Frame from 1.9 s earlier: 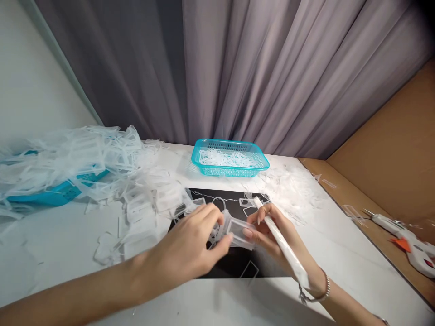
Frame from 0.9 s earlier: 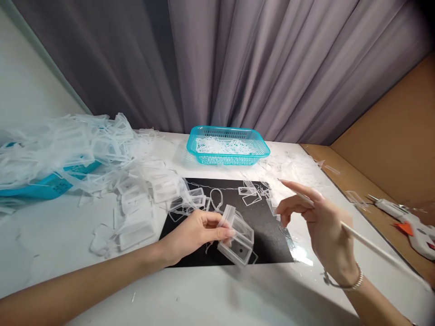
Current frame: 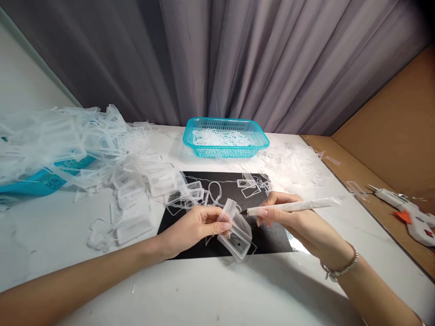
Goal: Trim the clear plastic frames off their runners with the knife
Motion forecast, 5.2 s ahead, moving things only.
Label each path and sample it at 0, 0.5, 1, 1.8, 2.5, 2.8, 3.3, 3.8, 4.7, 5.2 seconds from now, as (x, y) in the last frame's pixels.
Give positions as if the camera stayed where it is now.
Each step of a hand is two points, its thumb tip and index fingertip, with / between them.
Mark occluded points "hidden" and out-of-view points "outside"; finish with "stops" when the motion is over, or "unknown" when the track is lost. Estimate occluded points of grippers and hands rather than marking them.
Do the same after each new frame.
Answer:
white-handled craft knife: (292, 207) (278, 208) (281, 213) (279, 237) (311, 232) (293, 231) (291, 230) (282, 243) (304, 229) (304, 231)
bunch of clear plastic frames on runners: (235, 230) (236, 232) (236, 232) (232, 228) (231, 230) (226, 235) (227, 235) (228, 235) (227, 221) (219, 226)
left hand: (233, 225)/(231, 232) (234, 227)/(231, 235) (233, 222)/(232, 236) (231, 219)/(235, 228) (228, 213)/(225, 229) (231, 213)/(229, 231) (227, 211)/(232, 235) (227, 212)/(234, 244) (220, 204)/(225, 225) (223, 204)/(222, 223)
right hand: (258, 211)/(270, 220) (249, 215)/(259, 222) (247, 215)/(253, 224) (244, 223)/(242, 235) (262, 217)/(262, 232) (248, 221)/(250, 234) (245, 222)/(244, 233) (240, 224)/(235, 233) (268, 206)/(270, 219) (268, 204)/(262, 211)

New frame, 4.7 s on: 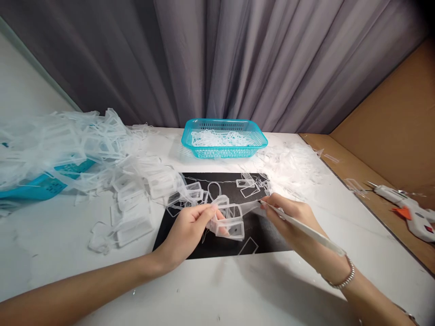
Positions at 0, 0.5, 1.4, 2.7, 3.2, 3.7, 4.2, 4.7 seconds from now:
white-handled craft knife: (302, 227) (302, 229) (297, 223) (279, 250) (291, 233) (293, 233) (312, 266) (295, 260)
bunch of clear plastic frames on runners: (226, 221) (218, 227) (220, 226) (221, 226) stops
left hand: (218, 205)/(224, 225) (221, 204)/(222, 223) (232, 226)/(228, 232) (227, 226)/(216, 236) (229, 226)/(225, 235) (230, 229)/(224, 237) (234, 235)/(228, 245) (235, 238)/(233, 245)
right hand: (267, 205)/(269, 219) (266, 203)/(261, 211) (250, 219)/(259, 235) (241, 229)/(250, 243) (253, 215)/(257, 228) (257, 210)/(256, 220) (259, 247)/(253, 264) (251, 243)/(242, 258)

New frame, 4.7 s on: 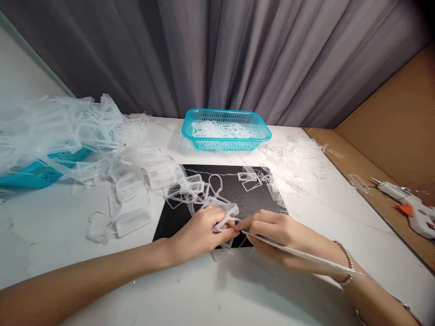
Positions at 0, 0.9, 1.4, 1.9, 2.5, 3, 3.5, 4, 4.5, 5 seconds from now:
white-handled craft knife: (299, 254) (286, 250) (297, 225) (321, 196) (288, 212) (288, 216) (284, 226) (325, 189) (318, 180) (282, 197)
bunch of clear plastic frames on runners: (224, 221) (223, 221) (224, 221) (224, 221) (234, 224) (233, 224) (234, 226) (236, 222) (227, 217) (223, 223)
small clear plastic offcut: hidden hidden (248, 206) (266, 188) (266, 188) (266, 188) (266, 188) hidden hidden hidden
left hand: (236, 230)/(234, 237) (232, 226)/(228, 235) (232, 229)/(227, 239) (236, 224)/(231, 226) (235, 220)/(245, 215) (232, 218)/(241, 205) (229, 221)/(238, 200) (229, 214)/(238, 209) (216, 202)/(222, 213) (234, 219)/(236, 231)
right hand: (253, 236)/(244, 251) (253, 225)/(252, 242) (263, 201)/(255, 206) (279, 187)/(278, 193) (249, 213)/(258, 223) (247, 216)/(254, 225) (242, 220)/(243, 229) (278, 189)/(282, 197) (283, 181)/(290, 189) (254, 195)/(259, 202)

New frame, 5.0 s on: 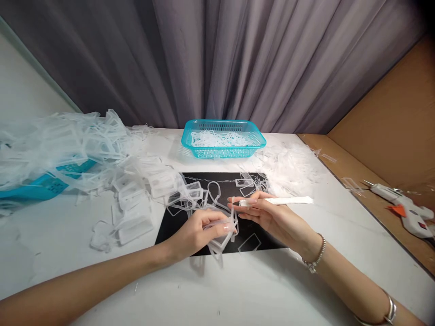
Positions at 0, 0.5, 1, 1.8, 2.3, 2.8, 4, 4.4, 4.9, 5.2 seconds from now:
white-handled craft knife: (275, 201) (281, 213) (284, 215) (286, 234) (285, 227) (279, 212) (282, 211) (279, 215) (279, 219) (286, 227)
bunch of clear plastic frames on runners: (222, 228) (218, 229) (218, 229) (220, 225) (221, 226) (219, 227) (217, 218) (214, 212) stops
single clear plastic frame: hidden hidden hidden hidden hidden hidden (232, 224) (234, 237) (234, 238) (236, 240)
left hand: (231, 224)/(234, 236) (230, 224)/(226, 233) (230, 223)/(225, 232) (232, 221)/(230, 230) (231, 224)/(224, 235) (223, 215)/(221, 226) (226, 223)/(227, 229) (226, 228)/(233, 232) (227, 230)/(229, 236) (225, 232)/(227, 240)
right hand: (249, 201)/(254, 207) (247, 215)/(254, 222) (245, 216)/(255, 224) (242, 218)/(249, 231) (243, 210)/(248, 222) (247, 216)/(255, 224) (249, 219)/(261, 229) (246, 228)/(253, 235) (245, 225)/(252, 233) (246, 228)/(243, 236)

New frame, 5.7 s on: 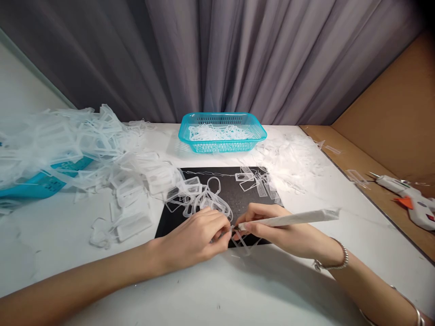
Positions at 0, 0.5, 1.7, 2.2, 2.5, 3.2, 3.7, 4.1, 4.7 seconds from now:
white-handled craft knife: (287, 220) (290, 212) (275, 214) (270, 212) (269, 213) (277, 222) (285, 232) (290, 224) (288, 230)
left hand: (226, 233)/(223, 241) (223, 236)/(220, 249) (225, 234)/(219, 249) (229, 246)/(228, 242) (230, 245)/(219, 250) (229, 244)/(217, 252) (227, 243)/(220, 254) (224, 244)/(213, 261) (223, 241)/(225, 244)
right hand: (245, 226)/(244, 234) (251, 225)/(259, 233) (244, 229)/(252, 236) (243, 228)/(251, 231) (244, 230)/(252, 234) (241, 234)/(248, 242) (246, 236)/(244, 243) (257, 236)/(256, 244) (248, 242)/(247, 248)

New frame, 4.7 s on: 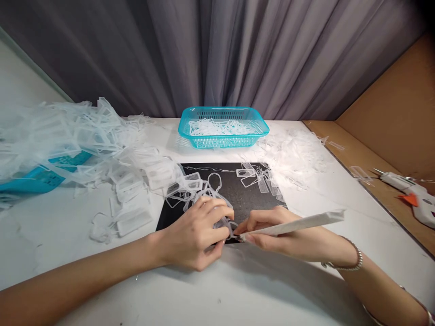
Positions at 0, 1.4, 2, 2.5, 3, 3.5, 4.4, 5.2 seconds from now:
white-handled craft knife: (291, 226) (281, 225) (285, 226) (290, 218) (294, 230) (295, 226) (287, 204) (287, 208)
bunch of clear plastic frames on runners: (212, 198) (212, 198) (212, 198) (212, 198) (218, 209) (216, 212) (219, 226) (218, 224)
left hand: (223, 237)/(225, 240) (223, 229)/(232, 229) (222, 226)/(221, 231) (219, 221)/(219, 226) (223, 212)/(226, 216) (233, 235)/(230, 222) (231, 219)/(231, 231) (235, 226)/(233, 239)
right hand: (249, 238)/(248, 244) (244, 227)/(234, 232) (247, 224)/(238, 231) (250, 224)/(241, 230) (251, 227)/(258, 240) (244, 230)/(248, 241) (251, 217)/(265, 226) (249, 221)/(263, 230)

